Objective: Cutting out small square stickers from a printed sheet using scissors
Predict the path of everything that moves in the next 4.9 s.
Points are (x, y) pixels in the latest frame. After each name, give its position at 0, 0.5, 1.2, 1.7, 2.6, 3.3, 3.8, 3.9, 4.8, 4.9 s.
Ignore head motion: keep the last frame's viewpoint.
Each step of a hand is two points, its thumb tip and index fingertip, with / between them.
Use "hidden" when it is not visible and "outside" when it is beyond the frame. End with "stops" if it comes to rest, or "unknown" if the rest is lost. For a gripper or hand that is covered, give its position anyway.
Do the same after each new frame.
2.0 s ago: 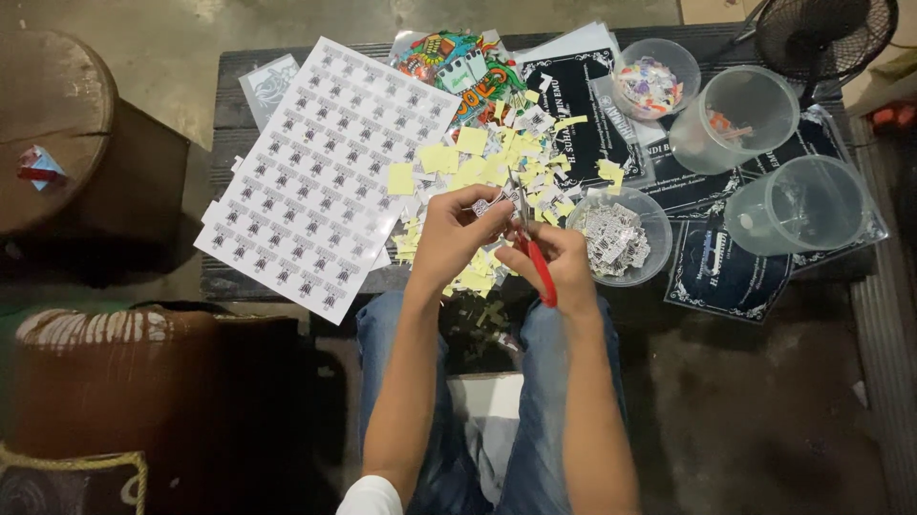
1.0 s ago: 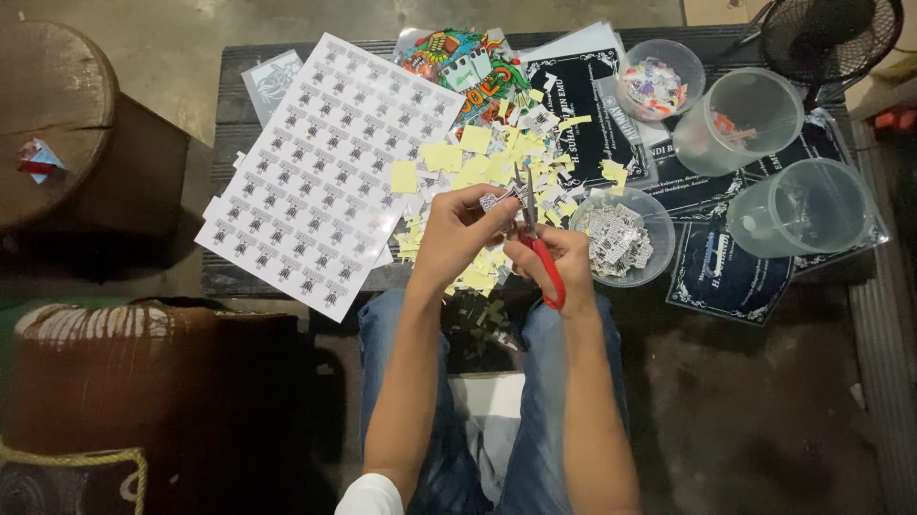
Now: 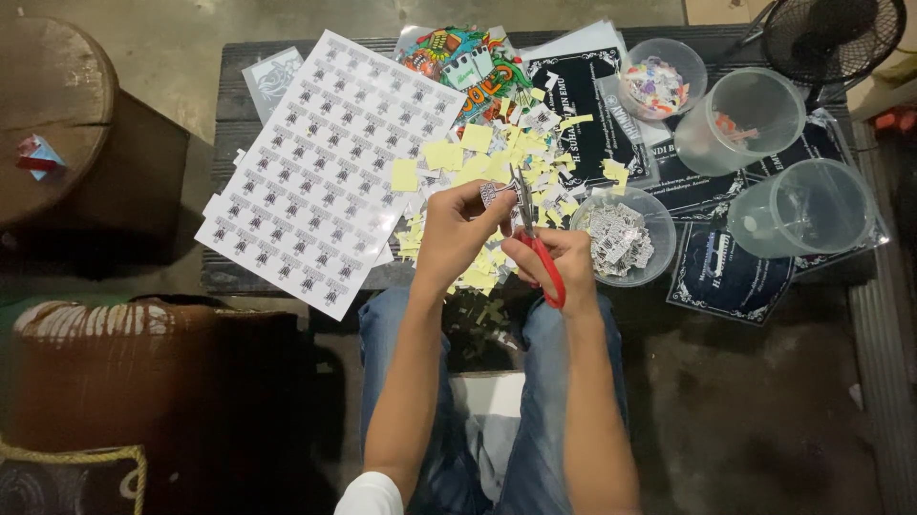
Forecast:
red-handled scissors: (532, 237) (531, 237) (533, 237) (528, 238) (525, 237) (553, 219) (529, 236) stops
small trimmed black-and-white sticker: (500, 196) (499, 197) (522, 219) (520, 219) (515, 218) (522, 211) (507, 211) (505, 211) (491, 206) (491, 206)
right hand: (505, 242)/(513, 262) (503, 241)/(518, 269) (504, 240)/(517, 266) (495, 245)/(513, 270) (502, 246)/(508, 258) (517, 220)/(529, 205) (496, 247)/(506, 234) (497, 248)/(508, 237) (499, 246)/(507, 249) (499, 243)/(507, 250)

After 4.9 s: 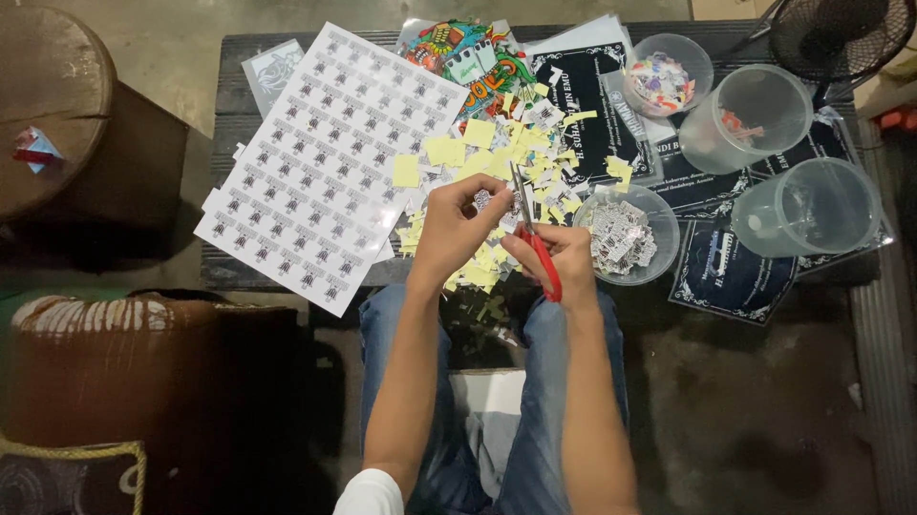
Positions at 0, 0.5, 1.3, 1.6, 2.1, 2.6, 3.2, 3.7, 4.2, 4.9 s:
red-handled scissors: (532, 233) (527, 220) (513, 213) (619, 211) (630, 216) (658, 221) (542, 204) (566, 183) (581, 197) (546, 237)
small trimmed black-and-white sticker: (496, 200) (500, 209) (485, 216) hidden hidden hidden hidden hidden hidden hidden
square white sticker with black logo: hidden hidden hidden (511, 211) (511, 211) (519, 213) (502, 202) (509, 167) (497, 164) (515, 180)
left hand: (508, 194)/(513, 201) (494, 204)/(493, 203) (481, 221)/(484, 213) (449, 183)/(456, 176) (500, 214)/(503, 185) (501, 210)/(504, 202) (502, 199)/(499, 204) (513, 169)/(511, 180) (507, 164)/(505, 169) (519, 179)/(516, 182)
right hand: (503, 239)/(511, 245) (491, 224)/(501, 210) (486, 221)/(499, 203) (579, 212)/(608, 197) (598, 212)/(609, 203) (646, 200)/(644, 210) (507, 209)/(530, 190) (527, 183)/(542, 168) (538, 197)/(549, 175) (510, 246)/(517, 223)

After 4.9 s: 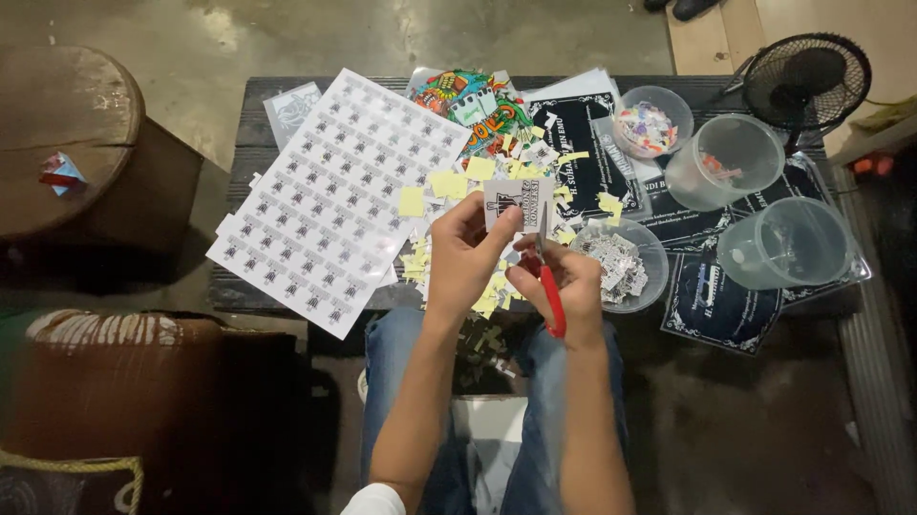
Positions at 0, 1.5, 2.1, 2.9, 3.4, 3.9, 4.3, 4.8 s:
left hand: (519, 208)/(517, 211) (533, 211)/(531, 214) (527, 206)/(523, 208) (517, 207)/(516, 221) (519, 212)/(520, 226) (532, 213)/(534, 220) (520, 217)/(519, 229) (534, 215)/(535, 228)
right hand: (510, 271)/(517, 250) (525, 254)/(530, 284) (516, 262)/(522, 275) (517, 261)/(522, 274) (516, 256)/(521, 277) (522, 254)/(524, 274) stops

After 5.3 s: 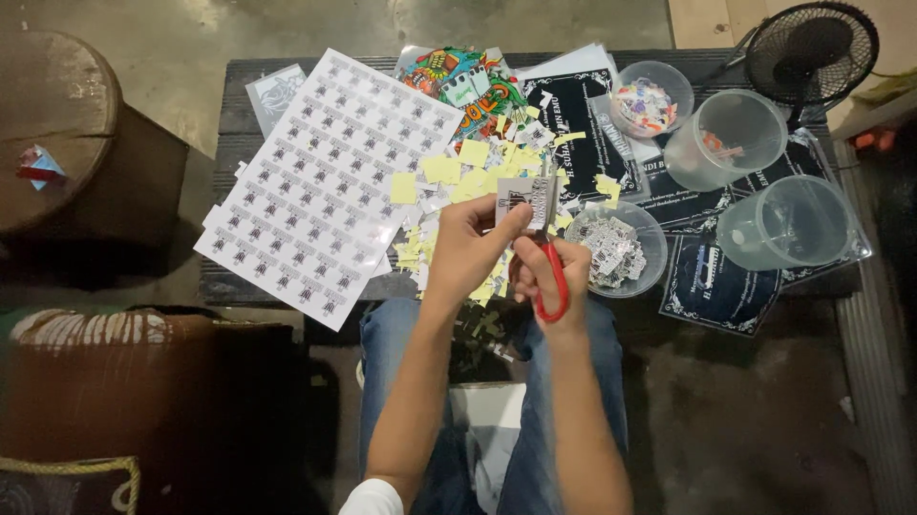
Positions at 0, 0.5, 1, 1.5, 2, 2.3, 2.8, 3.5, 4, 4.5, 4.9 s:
red-handled scissors: (546, 243) (540, 240) (550, 228) (577, 226) (536, 251) stops
square white sticker with black logo: (524, 202) (517, 200) (492, 225) (517, 209) (504, 192) (511, 195) (513, 195) (509, 193) (509, 188) stops
left hand: (525, 209)/(527, 216) (515, 211)/(515, 219) (495, 231)/(483, 246) (532, 220)/(524, 232) (515, 201)/(519, 214) (522, 206)/(524, 223) (523, 206)/(519, 234) (519, 202)/(517, 230) (514, 201)/(513, 221) stops
right hand: (516, 239)/(522, 268) (511, 233)/(521, 271) (516, 221)/(517, 238) (536, 221)/(548, 210) (498, 257)/(507, 244) (510, 253)/(510, 250) (514, 255)/(512, 262) (514, 245)/(517, 270) (507, 247)/(522, 273) stops

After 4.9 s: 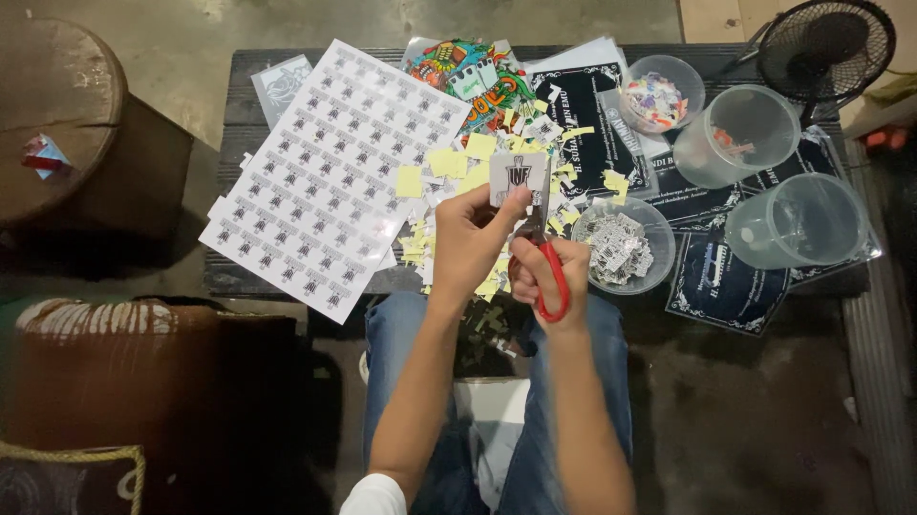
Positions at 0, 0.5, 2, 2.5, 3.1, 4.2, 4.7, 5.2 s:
square white sticker with black logo: (517, 179) (523, 169) (529, 181) (532, 184) (523, 188) (525, 191) (533, 202) (533, 200)
left hand: (522, 196)/(521, 216) (524, 188)/(524, 208) (507, 181)/(515, 202) (519, 199)/(514, 222) (509, 189)/(513, 209) (521, 190)/(522, 213) (527, 195)/(531, 210) (529, 194)/(536, 205)

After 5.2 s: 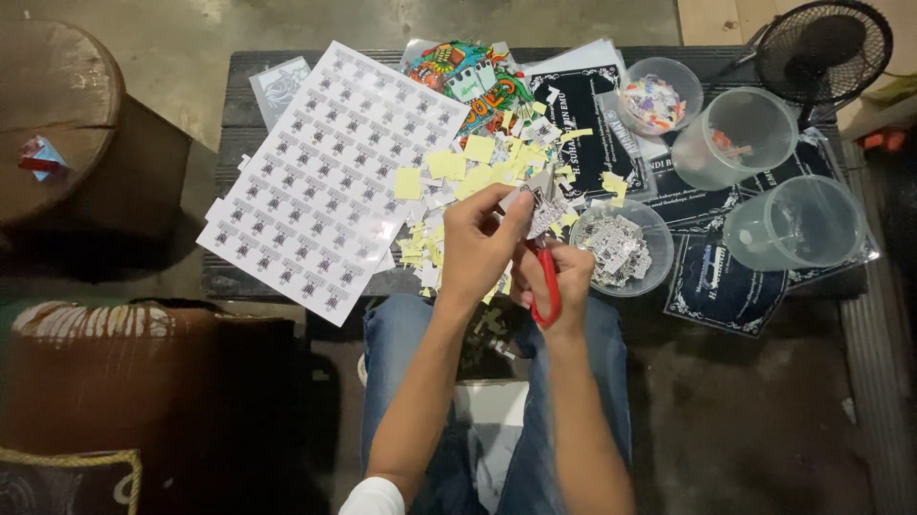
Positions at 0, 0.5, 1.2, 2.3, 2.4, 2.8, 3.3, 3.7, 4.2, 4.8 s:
red-handled scissors: (542, 246) (544, 252) (541, 252) (554, 227) (550, 229) (589, 227) (548, 255) (551, 252) (546, 255) (541, 253)
square white sticker with black logo: (532, 202) (521, 214) (520, 215) (505, 227) (504, 232) (524, 205) (524, 203) (528, 203) (520, 204) (516, 210)
left hand: (528, 196)/(535, 207) (516, 199)/(519, 213) (520, 205)/(522, 218) (507, 243)/(483, 255) (508, 243)/(486, 256) (529, 208)/(524, 221) (528, 211)/(531, 209) (529, 209)/(534, 210) (521, 210)/(523, 209) (518, 214)/(521, 218)
right hand: (514, 245)/(525, 279) (515, 258)/(523, 267) (515, 252)/(525, 274) (517, 231)/(526, 216) (509, 240)/(520, 222) (545, 219)/(556, 213) (503, 263)/(518, 252) (514, 260)/(517, 260) (512, 261)/(520, 270) (514, 254)/(519, 275)

